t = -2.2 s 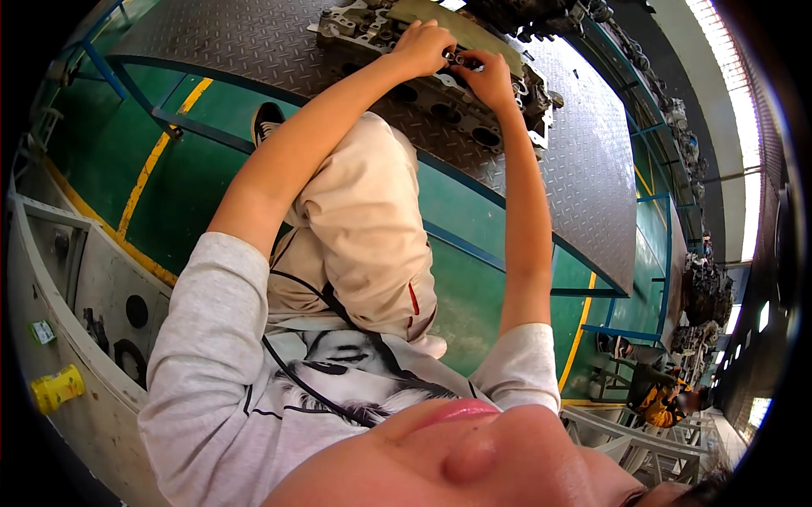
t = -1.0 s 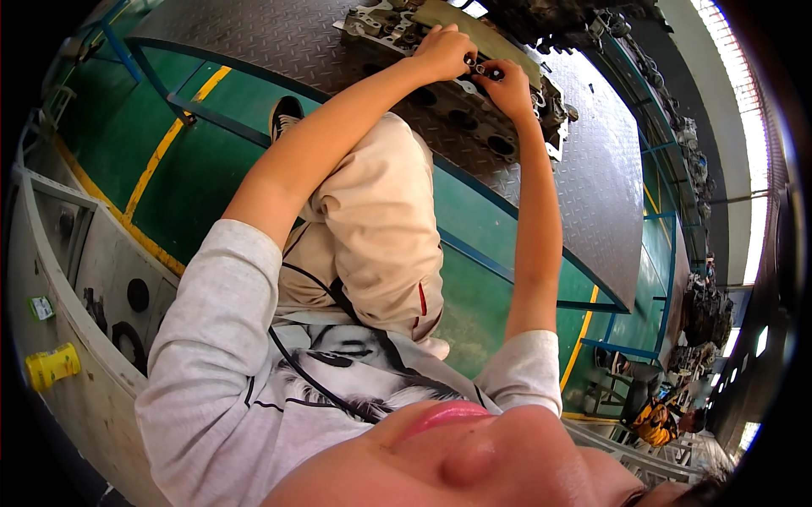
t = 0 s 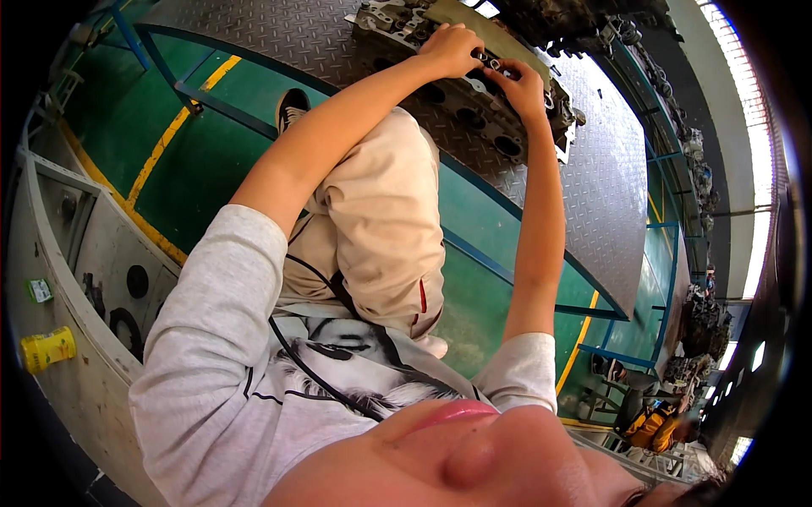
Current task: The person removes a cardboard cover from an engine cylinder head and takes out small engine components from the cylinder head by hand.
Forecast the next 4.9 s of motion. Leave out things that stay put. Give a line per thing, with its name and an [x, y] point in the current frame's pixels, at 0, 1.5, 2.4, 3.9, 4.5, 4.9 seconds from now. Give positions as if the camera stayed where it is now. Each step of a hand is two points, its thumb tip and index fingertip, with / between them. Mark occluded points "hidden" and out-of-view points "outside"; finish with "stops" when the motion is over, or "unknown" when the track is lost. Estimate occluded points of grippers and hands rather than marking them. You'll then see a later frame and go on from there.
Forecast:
small cylindrical metal engine part: [507, 72] [554, 66] [507, 52] hidden hidden hidden
left hand: [479, 62]/[478, 50] [484, 56]/[477, 43] [480, 41]/[468, 29] [476, 58]/[479, 55] [477, 61]/[477, 58] [471, 58]/[472, 57]
right hand: [487, 73]/[500, 66] [551, 70]/[557, 67] [501, 54]/[508, 49] [499, 72]/[495, 61] [507, 72]/[508, 69] [508, 85]/[504, 78]

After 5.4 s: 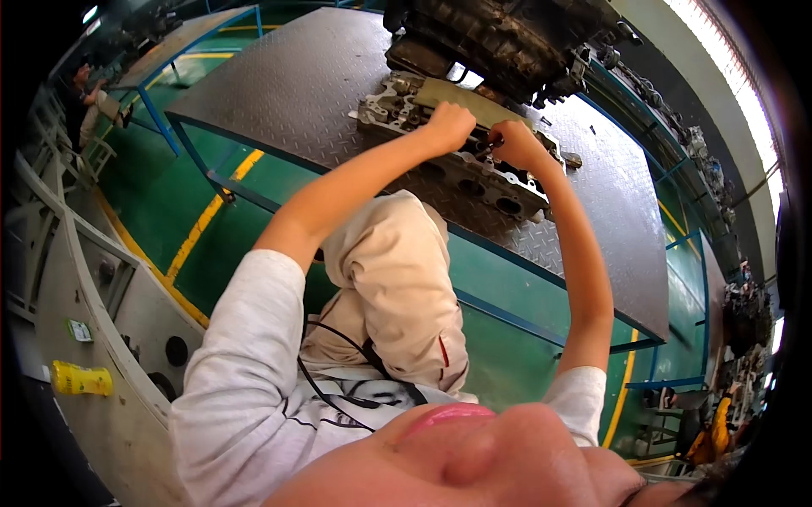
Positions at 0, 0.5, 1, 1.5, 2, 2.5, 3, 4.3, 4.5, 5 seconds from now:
small cylindrical metal engine part: hidden hidden hidden [452, 101] [447, 97] [451, 117] [403, 93] [253, 271] [279, 281] [269, 270]
small cylindrical metal engine part: [494, 143] hidden hidden hidden hidden hidden hidden [494, 307] [488, 330] hidden
left hand: [460, 131]/[455, 131] [461, 130]/[456, 126] [479, 103]/[469, 90] [460, 90]/[449, 96] [447, 83]/[441, 93] [456, 109]/[448, 108] [406, 105]/[412, 88] [254, 269]/[247, 264] [275, 276]/[271, 271] [262, 274]/[276, 279]
right hand: [496, 149]/[492, 140] [489, 133]/[486, 130] [488, 144]/[484, 137] [479, 148]/[482, 142] [474, 144]/[481, 138] [479, 148]/[484, 140] [477, 145]/[486, 139] [500, 311]/[492, 313] [498, 327]/[487, 336] [475, 336]/[474, 343]

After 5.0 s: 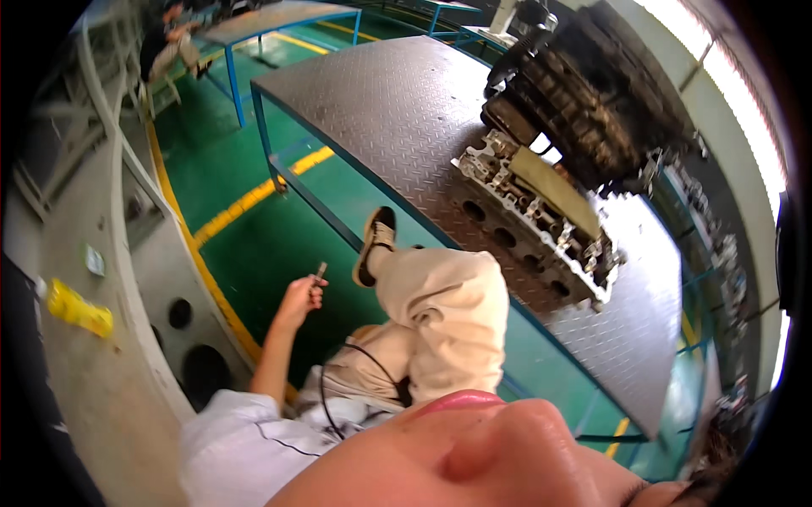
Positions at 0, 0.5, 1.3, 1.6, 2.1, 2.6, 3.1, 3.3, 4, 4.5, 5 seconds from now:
small cylindrical metal engine part: [318, 274] [331, 270] [321, 263] [347, 257] [344, 266] [318, 251] [268, 220] [390, 179] [635, 285] [637, 297] [620, 268]
small cylindrical metal engine part: hidden hidden hidden hidden hidden hidden hidden [597, 331] [668, 329] [656, 339] [662, 328]
left hand: [311, 276]/[323, 286] [323, 270]/[333, 282] [322, 274]/[328, 272] [347, 268]/[357, 267] [344, 274]/[352, 285] [315, 267]/[329, 267] [283, 236]/[290, 227] [396, 202]/[401, 197] [628, 272]/[621, 299] [649, 275]/[631, 295] [629, 241]/[617, 273]
right hand: [482, 398]/[479, 404] [489, 395]/[490, 402] [519, 367]/[515, 361] [522, 366]/[515, 361] [519, 366]/[515, 361] [535, 365]/[533, 358] [575, 352]/[576, 343] [595, 330]/[594, 326] [672, 357]/[673, 349] [664, 368]/[670, 362] [664, 347]/[672, 350]

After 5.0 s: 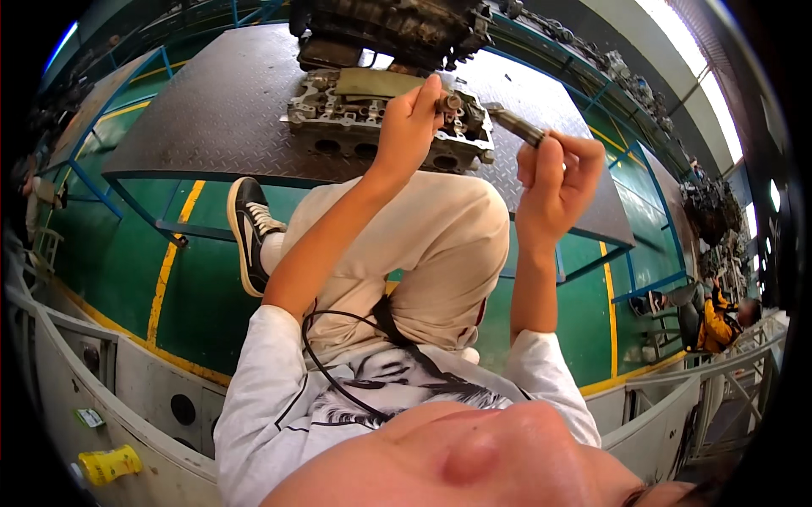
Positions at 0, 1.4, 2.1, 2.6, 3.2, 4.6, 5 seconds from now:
small cylindrical metal engine part: [449, 104] [402, 112] hidden hidden hidden hidden hidden
small cylindrical metal engine part: [518, 125] [439, 114] hidden hidden hidden hidden hidden
left hand: [438, 78]/[452, 111] [398, 79]/[389, 96] [394, 89]/[382, 87] [393, 96]/[380, 94] [385, 102]/[376, 97] stops
right hand: [534, 140]/[548, 139] [462, 92]/[457, 106] [410, 102]/[417, 94] [410, 110]/[413, 102] [409, 108]/[406, 105] [393, 105]/[392, 103] [397, 109]/[397, 106]

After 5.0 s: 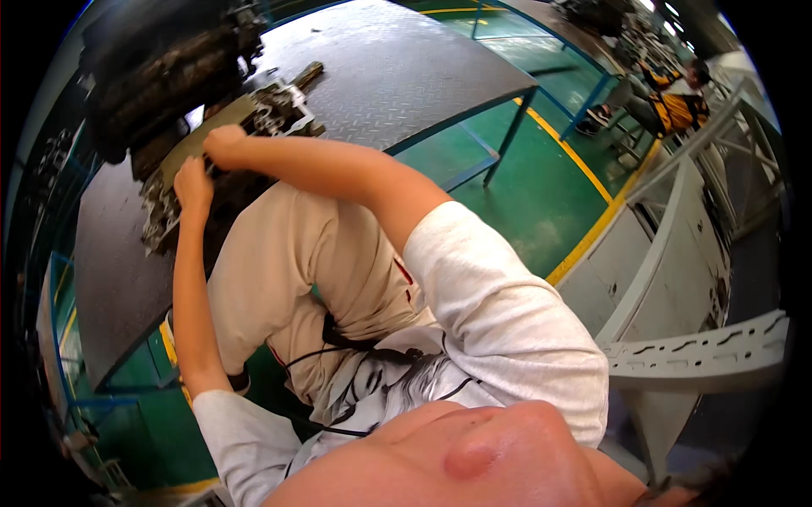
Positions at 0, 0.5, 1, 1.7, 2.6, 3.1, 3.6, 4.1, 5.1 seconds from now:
right hand: [220, 159]/[219, 156] [229, 144]/[230, 144] [232, 151]/[230, 149] [226, 159]/[224, 156] [219, 164]/[219, 160] [216, 162]/[217, 159] [216, 168]/[216, 162] [219, 165]/[216, 161] [233, 155]/[229, 151]

